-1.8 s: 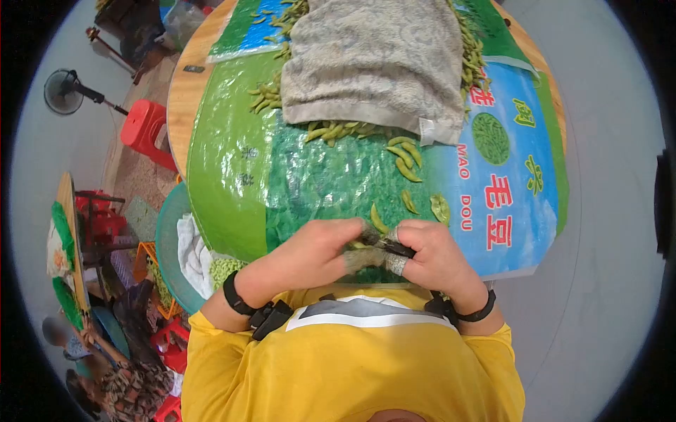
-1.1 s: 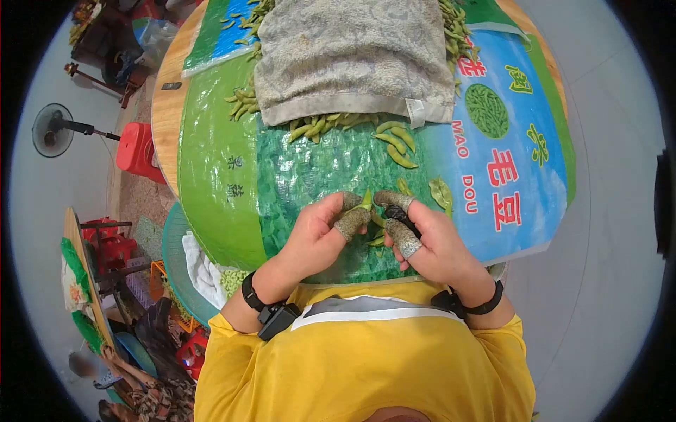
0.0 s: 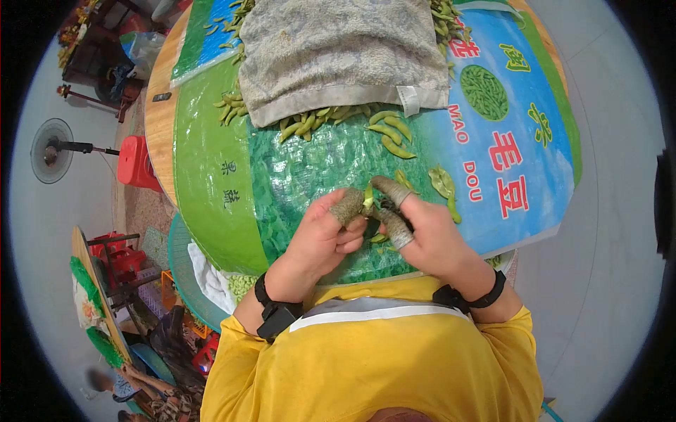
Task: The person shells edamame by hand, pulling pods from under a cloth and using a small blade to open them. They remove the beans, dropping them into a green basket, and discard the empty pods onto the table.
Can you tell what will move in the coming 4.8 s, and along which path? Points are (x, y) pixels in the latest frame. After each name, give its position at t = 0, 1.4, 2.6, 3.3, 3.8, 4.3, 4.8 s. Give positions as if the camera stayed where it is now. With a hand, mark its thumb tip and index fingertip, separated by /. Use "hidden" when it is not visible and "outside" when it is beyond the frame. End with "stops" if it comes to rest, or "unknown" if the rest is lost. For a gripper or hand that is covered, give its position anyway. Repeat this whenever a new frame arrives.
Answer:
small black-handled blade: (389, 208) (409, 169) (377, 197) (397, 235) (381, 208) (395, 200) (391, 206)
green edamame pod: (396, 149) (374, 162) (357, 188) (358, 208) (362, 199) (368, 204) (357, 200)
left hand: (353, 201)/(362, 204) (354, 187)/(366, 191) (348, 211)/(342, 202) (340, 217)/(348, 226) (356, 218)/(347, 216) (355, 226)/(359, 224) (344, 209)/(358, 212)
right hand: (384, 225)/(378, 197) (398, 183)/(397, 166) (372, 206)/(354, 180) (377, 212)/(354, 198) (383, 224)/(359, 201) (376, 219)/(381, 194) (379, 213)/(376, 192)

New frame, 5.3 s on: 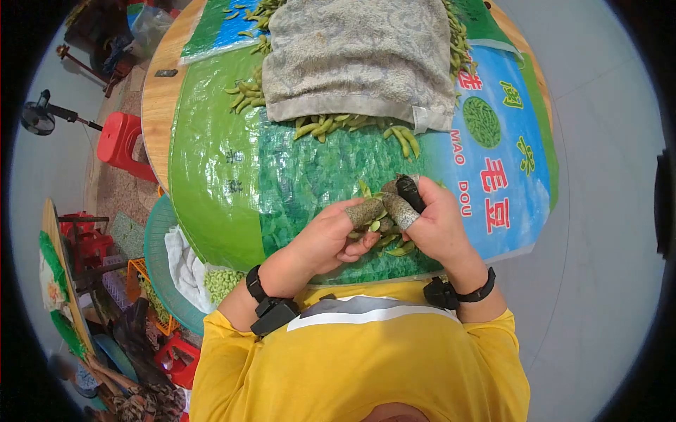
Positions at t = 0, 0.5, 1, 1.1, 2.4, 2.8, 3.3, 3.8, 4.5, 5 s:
small black-handled blade: (411, 194) (420, 198) (415, 207) (418, 205) (404, 212) (409, 232) (402, 225) (411, 213) (414, 208) (412, 205)
green edamame pod: (377, 219) (391, 203) (386, 211) (392, 217) hidden hidden hidden hidden hidden hidden
green edamame pod: (402, 142) (402, 142) (402, 142) (402, 142) (375, 194) (374, 202) (364, 203) (377, 207) (372, 210) (386, 207)
left hand: (369, 209)/(383, 213) (377, 212)/(379, 222) (376, 221)/(377, 228) (369, 214)/(372, 224) (375, 216)/(376, 215) (363, 221)/(361, 217) (375, 211)/(373, 209) (363, 213)/(375, 204) (376, 218)/(386, 202) (372, 230)/(379, 227)
right hand: (390, 210)/(390, 197) (393, 215)/(394, 207) (396, 213)/(387, 208) (404, 207)/(392, 206) (404, 226)/(387, 191) (394, 223)/(368, 199) (393, 233)/(371, 202) (403, 226)/(392, 197) (391, 216)/(394, 209) (389, 222)/(389, 216)

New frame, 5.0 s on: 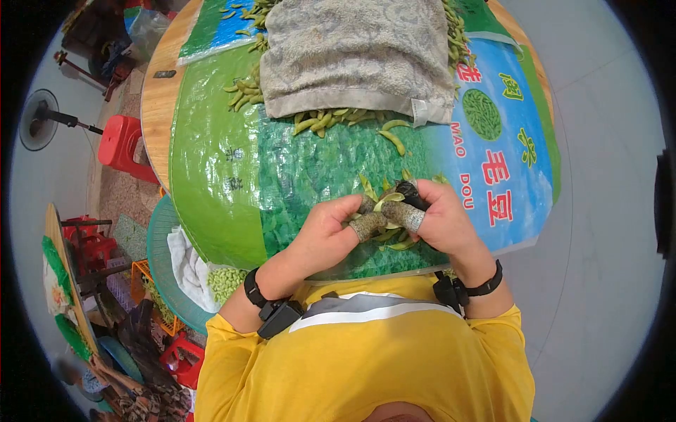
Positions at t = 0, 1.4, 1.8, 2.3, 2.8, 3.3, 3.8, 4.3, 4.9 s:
small black-handled blade: (413, 197) (423, 194) (413, 187) (402, 206) (410, 225) (407, 228) (403, 200) (398, 197) (411, 201)
green edamame pod: (394, 141) (394, 192) (379, 189) (375, 191) (371, 195) (369, 208) (371, 212) (368, 201) (377, 200)
left hand: (373, 224)/(380, 221) (377, 207)/(386, 173) (372, 213)/(377, 210) (366, 213)/(368, 208) (361, 209)/(370, 214) (365, 214)/(368, 214) (378, 222)/(369, 218) (356, 190)/(364, 197) (356, 194)/(368, 205)
right hand: (389, 216)/(390, 210) (415, 204)/(423, 194) (402, 201)/(395, 184) (397, 216)/(379, 186) (393, 206)/(369, 191) (391, 213)/(371, 192) (383, 212)/(381, 209) (372, 209)/(377, 200) (395, 208)/(391, 207)

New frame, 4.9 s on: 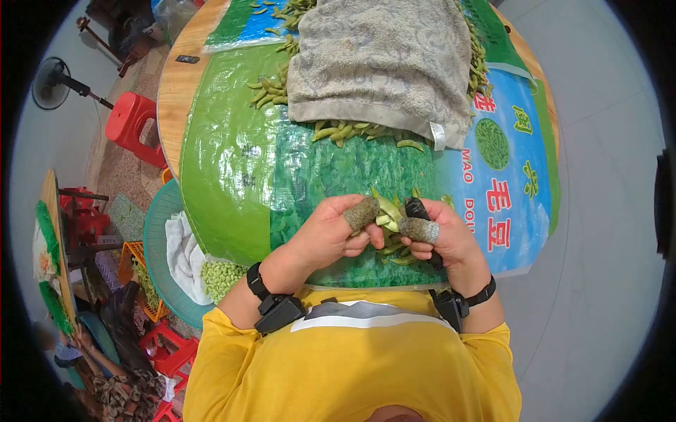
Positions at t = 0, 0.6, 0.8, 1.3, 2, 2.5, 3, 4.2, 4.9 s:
small black-handled blade: (421, 219) (431, 205) (406, 222) (406, 215) (401, 211) (401, 213) (415, 205) (429, 162) (409, 221)
green edamame pod: (389, 214) (395, 192) (376, 193) (375, 195) (362, 198) (372, 192) (377, 202) hidden hidden
green edamame pod: (411, 145) (411, 145) (411, 145) (411, 145) (411, 145) (411, 145) (411, 145) (409, 143) (377, 203)
left hand: (371, 206)/(381, 218) (369, 205)/(376, 208) (378, 213)/(380, 216) (373, 216)/(374, 214) (376, 218)/(380, 219) (366, 213)/(372, 212) (378, 232)/(368, 226) (352, 209)/(364, 221) (363, 212)/(376, 210)
right hand: (406, 224)/(402, 223) (403, 213)/(406, 209) (393, 220)/(401, 212) (388, 224)/(394, 214) (381, 221)/(382, 217) (386, 217)/(391, 205) (389, 216)/(397, 213) (420, 169)/(426, 158) (397, 233)/(399, 207)

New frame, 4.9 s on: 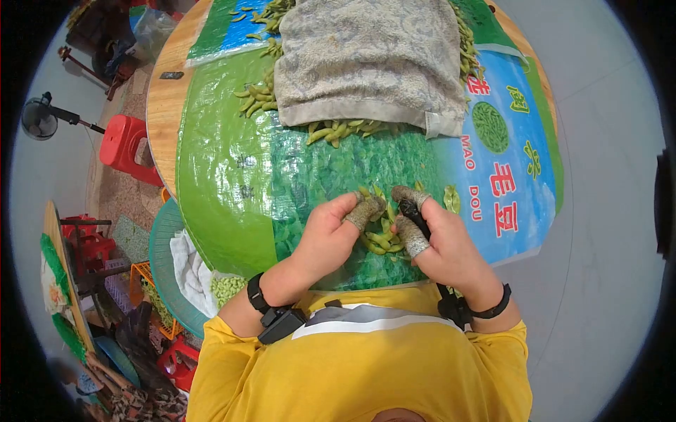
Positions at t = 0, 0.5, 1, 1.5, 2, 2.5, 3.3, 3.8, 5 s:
green edamame pod: (380, 200) (381, 209) (381, 217) (387, 213) (379, 217) (380, 207) (383, 210) (381, 220) (375, 217)
left hand: (366, 212)/(379, 208) (365, 232)/(373, 229) (390, 227)/(395, 230) (364, 196)/(382, 206) (368, 211)/(374, 202) (361, 204)/(373, 191) (360, 199)/(367, 206) (368, 203)/(373, 208) (370, 214)/(369, 220)
right hand: (404, 231)/(403, 203) (403, 236)/(386, 200) (399, 236)/(378, 211) (417, 228)/(400, 200) (382, 230)/(385, 228) (399, 221)/(399, 216) (399, 214)/(396, 214) (391, 227)/(390, 222) (388, 228)/(392, 212)

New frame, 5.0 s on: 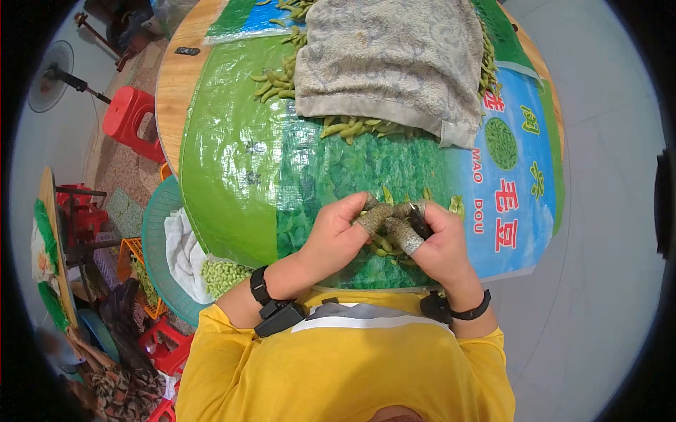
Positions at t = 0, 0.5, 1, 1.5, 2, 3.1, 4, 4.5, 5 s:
small black-handled blade: (419, 223) (412, 211) (348, 148) (357, 209) (412, 212) (401, 243) (407, 226) (415, 214) (407, 220)
green edamame pod: hidden hidden (326, 129) (336, 195) (348, 201) (370, 220) (376, 227) (387, 229) (359, 199)
handful of shelled green beans: hidden hidden (308, 219) (320, 226) hidden hidden hidden (349, 249) (335, 232)
left hand: (379, 215)/(377, 221) (366, 208)/(367, 219) (311, 188)/(331, 198) (322, 192)/(341, 208) (345, 213)/(360, 213) (353, 235)/(364, 239) (379, 247)/(372, 245) (363, 224)/(378, 238) (338, 196)/(357, 212)
right hand: (395, 231)/(401, 215) (388, 220)/(384, 218) (356, 155)/(344, 136) (360, 207)/(346, 184) (389, 214)/(386, 198) (389, 231)/(365, 211) (391, 233)/(395, 219) (395, 225)/(399, 231) (399, 222)/(398, 210)

